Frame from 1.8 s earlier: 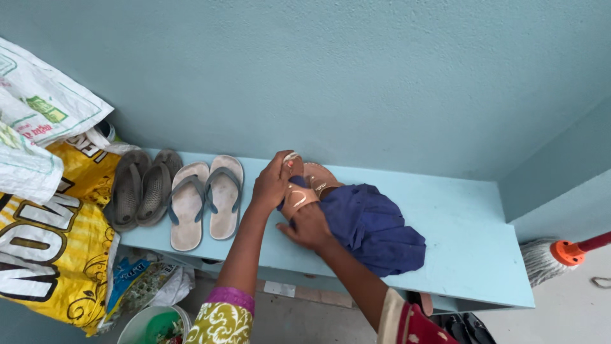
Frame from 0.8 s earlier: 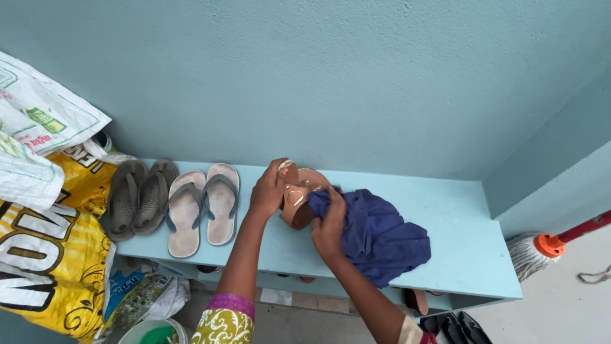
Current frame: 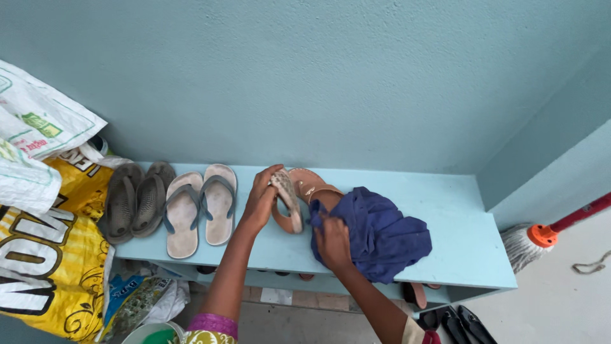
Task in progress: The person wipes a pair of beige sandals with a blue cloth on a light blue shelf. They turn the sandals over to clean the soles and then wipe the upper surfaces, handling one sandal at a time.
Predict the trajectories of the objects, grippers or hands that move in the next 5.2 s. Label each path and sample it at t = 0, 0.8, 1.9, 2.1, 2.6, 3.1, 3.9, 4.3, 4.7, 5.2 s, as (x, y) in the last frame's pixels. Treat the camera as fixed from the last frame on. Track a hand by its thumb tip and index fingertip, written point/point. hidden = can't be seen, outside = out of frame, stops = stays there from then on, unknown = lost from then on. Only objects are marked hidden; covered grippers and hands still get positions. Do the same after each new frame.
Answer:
beige sandal: (286, 202) (280, 192) (280, 197) (279, 192) (271, 203) (300, 210) (297, 197) (293, 200) (315, 215) (319, 204)
beige sandal: (313, 188) (313, 188) (313, 188) (313, 188) (313, 188) (313, 188) (313, 188) (337, 188) (343, 181) (321, 169)
blue cloth: (378, 233) (356, 226) (364, 233) (365, 233) (377, 237) (394, 235) stops
left hand: (276, 183)/(281, 165) (270, 176)/(275, 166) (261, 175)/(259, 169) (265, 179)/(263, 172) (242, 180)/(238, 182) (288, 180)/(270, 173) (331, 255)/(323, 218) (319, 221)/(314, 205) (310, 193)/(314, 199) (298, 181)/(305, 189)
right hand: (317, 230)/(322, 214) (298, 203)/(293, 184) (307, 232)/(306, 210) (285, 226)/(302, 193) (314, 245)/(316, 227) (344, 215)/(360, 190) (353, 214)/(364, 198) (354, 214)/(365, 199) (360, 208)/(367, 198) (360, 210)/(368, 200)

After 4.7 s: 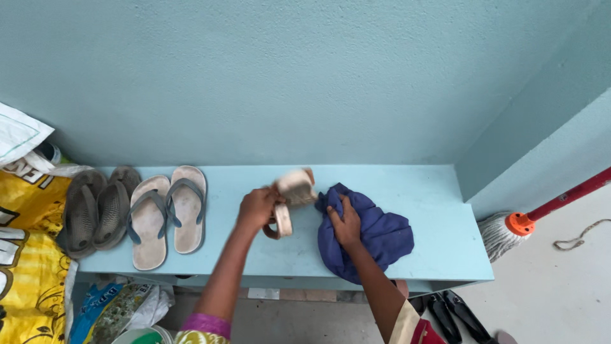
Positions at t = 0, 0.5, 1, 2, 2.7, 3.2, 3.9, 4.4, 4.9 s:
beige sandal: (279, 220) (281, 207) (291, 226) (297, 210) (298, 206) (311, 186) stops
beige sandal: (296, 187) (279, 172) (250, 200) (250, 200) (250, 200) (254, 199) (265, 206) stops
blue cloth: (367, 232) (367, 233) (365, 233) (352, 225) (354, 226) (387, 233) (377, 235) (338, 220) (339, 222)
left hand: (275, 195)/(280, 200) (260, 183)/(270, 190) (266, 211)/(269, 209) (291, 248)/(273, 213) (287, 251)/(270, 226) (252, 241)/(241, 217) (258, 229)/(234, 215) (259, 240)/(238, 223) (262, 241)/(240, 224)
right hand: (329, 206)/(337, 195) (329, 208)/(337, 197) (329, 208)/(338, 195) (284, 217)/(290, 193) (290, 230)/(282, 221) (339, 210)/(334, 194) (337, 191)/(333, 175) (271, 218)/(264, 203) (267, 219)/(263, 213)

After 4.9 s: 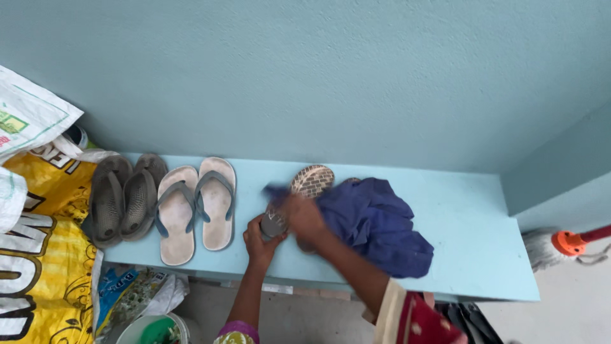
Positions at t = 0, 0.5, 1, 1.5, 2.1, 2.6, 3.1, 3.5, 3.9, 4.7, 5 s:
beige sandal: (349, 182) (349, 182) (349, 182) (334, 214) (327, 202) (333, 191) (335, 210) (335, 210) (334, 209) (329, 220) (314, 194)
beige sandal: (296, 199) (296, 197) (306, 193) (296, 203) (285, 203) (298, 212) (287, 211) (292, 212) (291, 211) (291, 201) (291, 201)
blue cloth: (377, 226) (380, 227) (412, 234) (415, 234) (415, 234) (415, 234) (415, 234) (417, 236) (414, 233) (402, 234) (391, 231)
left hand: (286, 236)/(264, 216) (285, 234)/(263, 215) (292, 193)/(271, 182) (296, 208)/(281, 203) (289, 226)/(270, 214) (295, 239)/(280, 215) (288, 223)/(282, 223) (329, 228)/(301, 219) (323, 214)/(312, 204) (313, 210)/(301, 195) (312, 213)/(302, 200)
right hand: (292, 213)/(288, 207) (302, 230)/(290, 225) (376, 208)/(378, 197) (324, 223)/(332, 218) (320, 238)/(340, 210) (335, 224)/(349, 197) (299, 236)/(310, 216) (387, 212)/(401, 199) (381, 214)/(407, 196) (427, 203)/(443, 195) (325, 188)/(328, 175)

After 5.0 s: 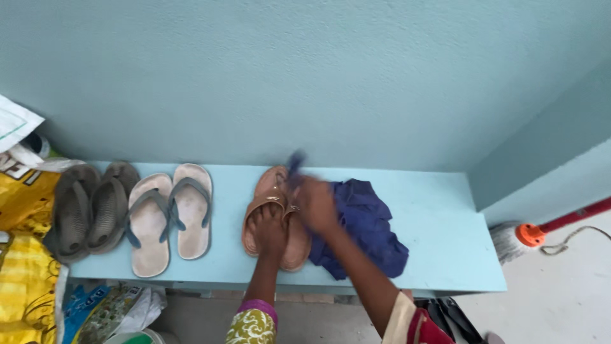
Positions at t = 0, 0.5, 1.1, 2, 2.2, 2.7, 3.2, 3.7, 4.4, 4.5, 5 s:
beige sandal: (265, 205) (258, 212) (253, 212) (252, 201) (252, 202) (255, 207) (259, 207) (257, 206) (255, 200) stops
blue cloth: (360, 226) (346, 215) (343, 211) (367, 245) (364, 241) (366, 244) (366, 241) (370, 244) (355, 245) (352, 242) (349, 245)
left hand: (287, 217)/(277, 204) (285, 216)/(272, 201) (286, 217)/(278, 208) (280, 200)/(257, 199) (277, 237)/(269, 214) (279, 237)/(272, 212) (288, 254)/(272, 212) (290, 249)/(276, 212) (285, 248)/(235, 221) (284, 248)/(236, 221) (269, 233)/(233, 214)
right hand: (298, 189)/(300, 177) (275, 201)/(271, 177) (276, 201)/(264, 192) (305, 235)/(305, 207) (283, 242)/(290, 204) (278, 235)/(293, 206) (284, 221)/(291, 199) (289, 212)/(290, 197) (247, 226)/(256, 205) (246, 235)/(254, 213) (252, 238)/(250, 218)

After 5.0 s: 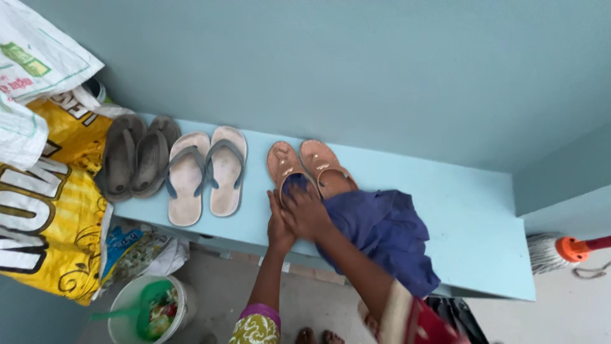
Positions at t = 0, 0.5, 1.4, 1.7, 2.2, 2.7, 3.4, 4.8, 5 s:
beige sandal: (327, 172) (327, 172) (365, 190) (362, 184) (352, 212) (338, 206) (332, 192) (359, 172) (346, 178)
beige sandal: (289, 175) (295, 180) (294, 185) (308, 209) (337, 211) (326, 224) (339, 195) (335, 194) (333, 195)
blue cloth: (382, 236) (392, 238) (394, 242) (391, 241) (388, 241) (384, 237) (380, 237) (367, 230) (371, 230)
left hand: (299, 210)/(268, 186) (315, 227)/(308, 196) (337, 198)/(317, 183) (302, 177)/(300, 173) (308, 198)/(319, 193) (302, 201)/(313, 198) (292, 189)/(312, 189) (312, 168)/(319, 174) (306, 184)/(312, 178)
right hand: (284, 213)/(284, 192) (391, 208)/(396, 187) (385, 214)/(391, 196) (384, 215)/(389, 198) (387, 209)/(388, 194) (335, 204)/(342, 183) (308, 199)/(296, 183) (352, 178)/(351, 155) (358, 178)/(361, 163)

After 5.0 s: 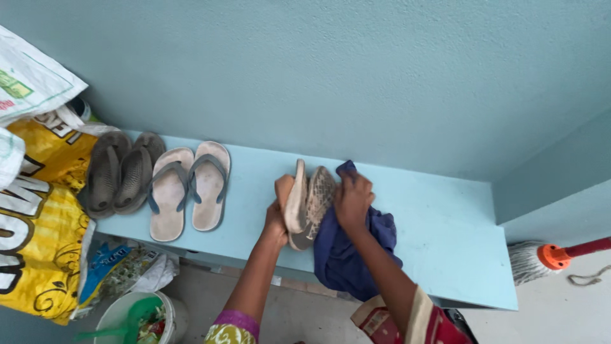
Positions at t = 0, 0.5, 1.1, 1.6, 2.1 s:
beige sandal: (294, 197) (277, 190) (271, 188) (278, 192) (284, 184)
beige sandal: (314, 207) (246, 191) (241, 187) (244, 190) (248, 190)
blue cloth: (353, 241) (366, 237) stops
left hand: (288, 197)/(294, 190) (272, 217)/(264, 194) (267, 219)/(262, 192) (275, 218)/(264, 192) (289, 206)/(279, 185)
right hand: (339, 189)/(342, 174) (282, 216)/(293, 198) (290, 210)/(287, 185) (294, 212)/(292, 191) (302, 204)/(307, 175)

